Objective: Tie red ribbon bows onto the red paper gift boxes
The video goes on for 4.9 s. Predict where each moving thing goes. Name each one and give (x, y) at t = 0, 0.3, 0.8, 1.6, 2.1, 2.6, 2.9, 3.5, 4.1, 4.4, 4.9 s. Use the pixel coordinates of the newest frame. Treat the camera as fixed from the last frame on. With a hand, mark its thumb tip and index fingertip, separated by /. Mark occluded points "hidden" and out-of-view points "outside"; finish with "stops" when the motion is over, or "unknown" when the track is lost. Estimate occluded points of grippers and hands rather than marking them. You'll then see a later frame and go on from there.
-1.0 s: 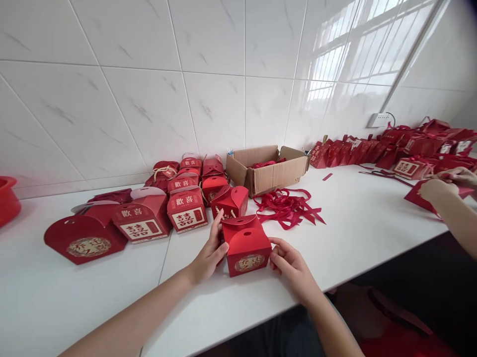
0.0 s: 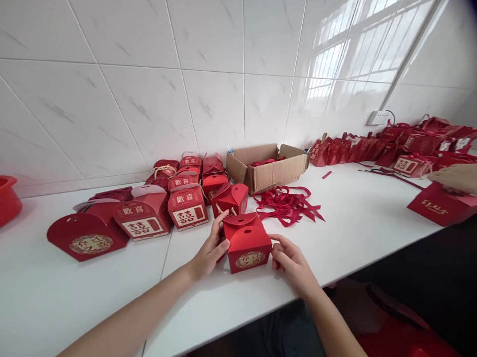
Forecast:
red satin ribbon: hidden hidden hidden (286, 227) (294, 229) (287, 249) (296, 255) (292, 256) (285, 206) (272, 216) (272, 224)
left hand: (228, 237)/(228, 210) (228, 236)/(228, 210) (228, 235)/(229, 211) (228, 234)/(227, 208) (229, 234)/(228, 209) (231, 237)/(230, 215) (212, 240)/(222, 239) (227, 254)/(235, 217) (231, 265)/(237, 220) (233, 267)/(236, 220) (235, 271)/(234, 221)
right hand: (272, 248)/(265, 238) (272, 243)/(272, 231) (291, 237)/(300, 222) (284, 239)/(287, 246) (308, 232)/(302, 219) (296, 262)/(283, 263) (293, 250)/(291, 254) (304, 284)/(295, 279) (294, 209)/(299, 205) (268, 222)/(271, 224) (274, 225)/(276, 230)

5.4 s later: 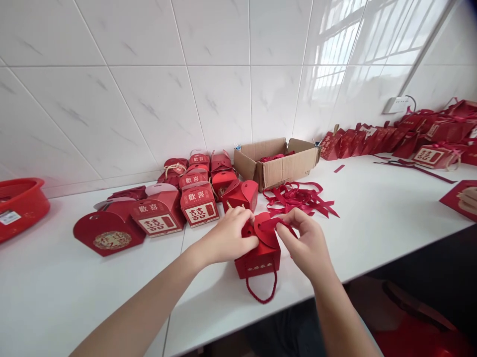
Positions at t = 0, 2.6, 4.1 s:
red satin ribbon: (278, 224) hidden (252, 234)
left hand: (255, 236)/(254, 230) (244, 243)/(243, 253) (239, 237)/(244, 222)

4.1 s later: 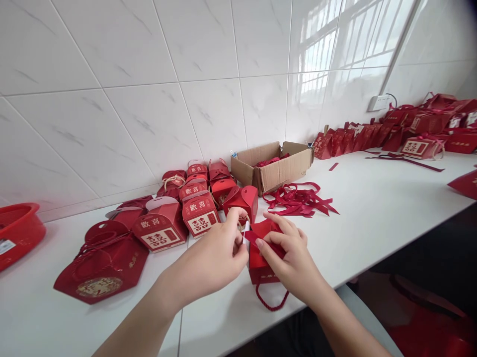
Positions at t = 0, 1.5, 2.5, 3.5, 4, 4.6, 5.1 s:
red satin ribbon: (257, 239) (229, 219) (253, 234) (253, 231) (257, 232) (262, 236) (266, 238)
left hand: (246, 243)/(249, 227) (172, 184)/(172, 181) (116, 176)/(106, 180) (174, 123)/(168, 122) (209, 108)/(206, 117) (228, 115)/(222, 112) (230, 127)/(225, 121)
right hand: (259, 242)/(265, 259) (306, 231)/(293, 215) (337, 211)/(326, 216) (306, 174)/(311, 186) (288, 145)/(283, 144) (281, 129)/(281, 138) (287, 115)/(293, 123)

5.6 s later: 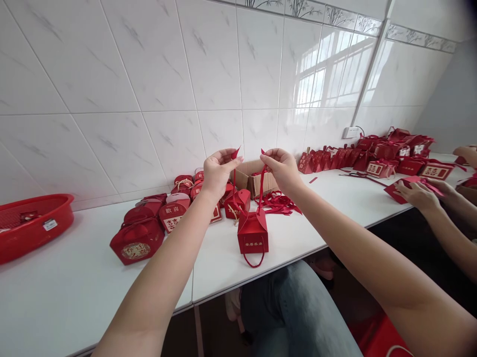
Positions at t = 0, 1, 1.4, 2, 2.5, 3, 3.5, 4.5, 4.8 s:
left hand: (243, 158)/(236, 151) (238, 146)/(229, 150) (234, 151)/(229, 156) (235, 152)/(232, 150) (242, 153)/(237, 152) (246, 157)/(241, 156) (245, 149)/(241, 149) (250, 150)/(246, 150) (248, 148)/(243, 147)
right hand: (260, 156)/(266, 157) (266, 151)/(265, 152) (267, 151)/(266, 153) (270, 150)/(270, 151) (265, 149)/(264, 150) (264, 149)/(264, 151) (263, 148)/(263, 150) (266, 146)/(268, 149) (265, 145)/(267, 147)

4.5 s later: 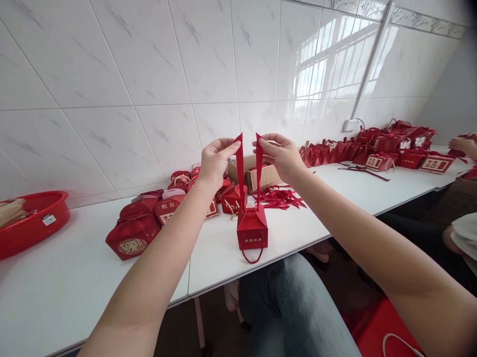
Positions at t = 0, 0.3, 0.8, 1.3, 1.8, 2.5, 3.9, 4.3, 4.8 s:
red satin ribbon: (250, 203) (252, 202) (248, 202) (247, 204) (246, 203) (244, 200) (237, 189) (240, 194) (237, 196)
left hand: (243, 143)/(238, 143) (240, 141)/(235, 140) (239, 140)/(233, 140) (238, 143)/(233, 144) (235, 144)/(230, 145) (243, 150)/(237, 147) (239, 168)/(237, 170) (244, 183)/(244, 177) (243, 187)/(240, 194)
right hand: (259, 139)/(261, 142) (258, 137)/(260, 140) (256, 137)/(258, 140) (253, 140)/(255, 143) (252, 140)/(254, 143) (242, 139)/(241, 154) (241, 174)/(243, 181) (245, 174)/(245, 179) (254, 191)/(249, 196)

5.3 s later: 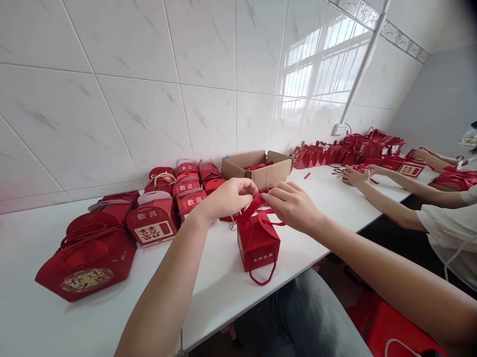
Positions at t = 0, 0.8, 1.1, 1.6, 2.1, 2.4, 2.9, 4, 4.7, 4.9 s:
red satin ribbon: (254, 204) (253, 201) (257, 208) (260, 219) (258, 226) (259, 229) (259, 230) (271, 222) (268, 224) (266, 225)
left hand: (254, 200)/(258, 201) (240, 194)/(238, 189) (216, 207)/(218, 197) (204, 208)/(209, 202) (199, 218)/(184, 216) (196, 223)/(189, 219) (201, 223)/(195, 214) (278, 217)/(265, 215) (273, 216)/(261, 218) (270, 212)/(263, 217)
right hand: (273, 197)/(263, 200) (281, 192)/(276, 199) (301, 195)/(297, 202) (321, 211)/(317, 214) (332, 223)/(333, 226) (340, 228)/(340, 229) (336, 232)/(337, 221) (279, 223)/(271, 213) (261, 222)/(260, 225) (261, 222)/(260, 222)

